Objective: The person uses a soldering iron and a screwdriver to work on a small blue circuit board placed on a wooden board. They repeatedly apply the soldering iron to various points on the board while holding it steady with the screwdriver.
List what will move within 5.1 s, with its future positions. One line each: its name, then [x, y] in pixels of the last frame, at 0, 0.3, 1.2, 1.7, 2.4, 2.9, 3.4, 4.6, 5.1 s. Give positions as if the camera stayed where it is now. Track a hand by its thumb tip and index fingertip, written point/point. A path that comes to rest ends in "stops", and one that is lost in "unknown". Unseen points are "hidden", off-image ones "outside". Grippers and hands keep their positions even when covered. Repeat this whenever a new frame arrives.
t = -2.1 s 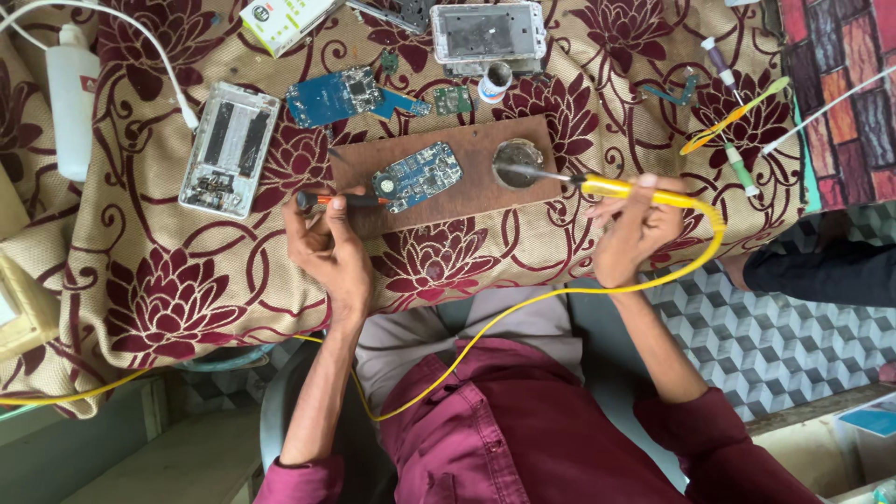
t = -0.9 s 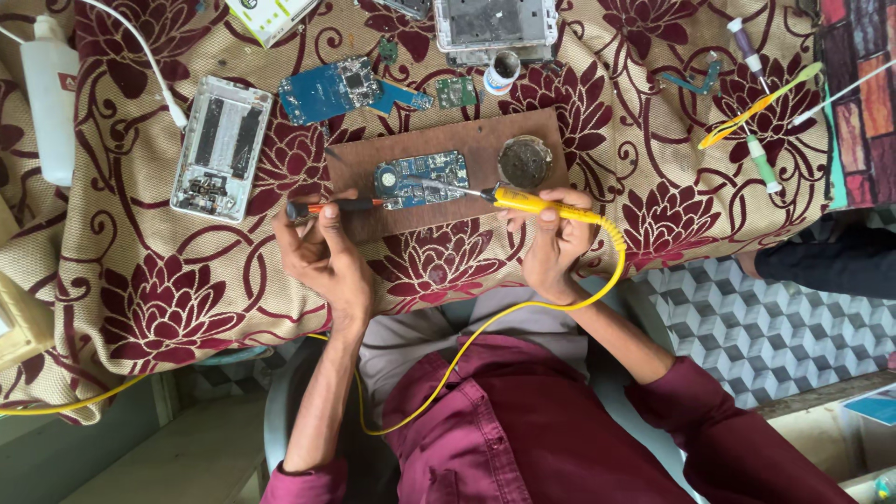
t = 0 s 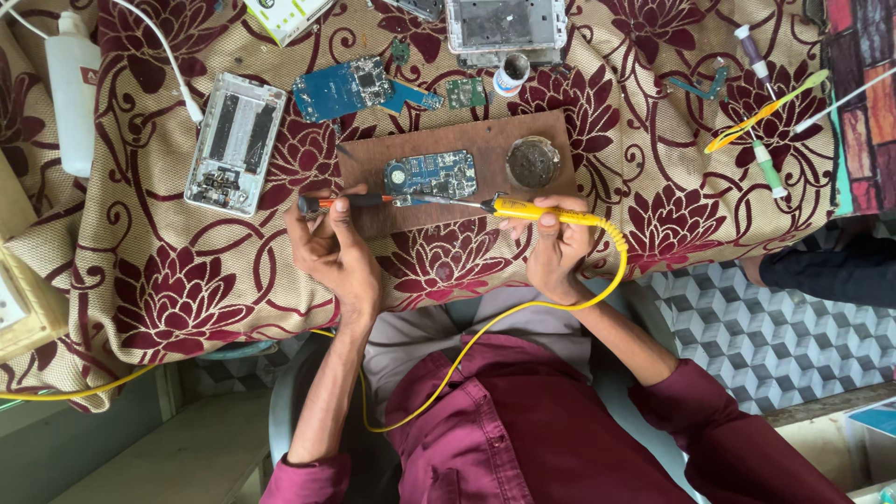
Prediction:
yellow soldering iron: [518, 210] [517, 208] [517, 211] [512, 213] [454, 193] [477, 156] [511, 148] [530, 199] [519, 200]
right hand: [548, 217]/[540, 204] [547, 212]/[539, 204] [546, 216]/[541, 204] [540, 212]/[538, 212] [453, 166]/[479, 201] [488, 119]/[500, 144] [543, 108]/[537, 129] [566, 188]/[558, 196] [554, 187]/[544, 194]

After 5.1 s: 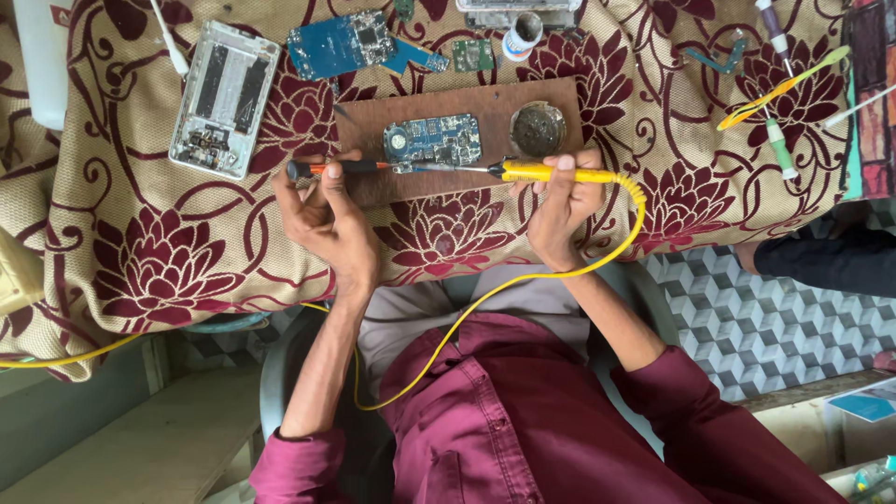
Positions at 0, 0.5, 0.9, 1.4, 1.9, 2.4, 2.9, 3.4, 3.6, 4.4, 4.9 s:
yellow soldering iron: [526, 172] [526, 173] [531, 176] [561, 184] [529, 177] [523, 182] [520, 195] [519, 188] [521, 193] [529, 199] [526, 184]
right hand: [564, 160]/[553, 167] [565, 158]/[555, 171] [570, 156]/[559, 167] [605, 163]/[583, 170] [569, 166]/[552, 171] [557, 170]/[549, 177] [551, 188]/[550, 197] [553, 165]/[558, 201] [555, 179]/[558, 200] [566, 186]/[555, 198] [565, 166]/[560, 188]

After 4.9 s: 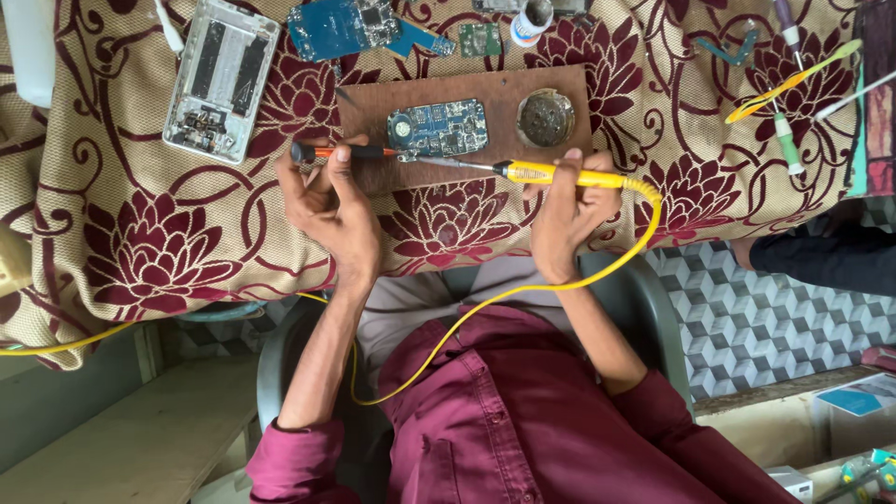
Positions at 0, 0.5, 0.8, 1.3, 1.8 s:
yellow soldering iron: [529, 172] [528, 176] [545, 182] [577, 170] [585, 170]
black and orange screwdriver: [349, 151] [348, 152] [343, 151] [357, 162] [376, 139]
left hand: [338, 148]/[324, 147] [340, 151]/[324, 149] [327, 153]/[322, 152] [346, 180]/[371, 174] [383, 208]/[411, 182]
right hand: [570, 154]/[564, 177] [564, 158]/[555, 179] [581, 164]/[561, 184] [617, 151]/[594, 176] [626, 154]/[603, 170]

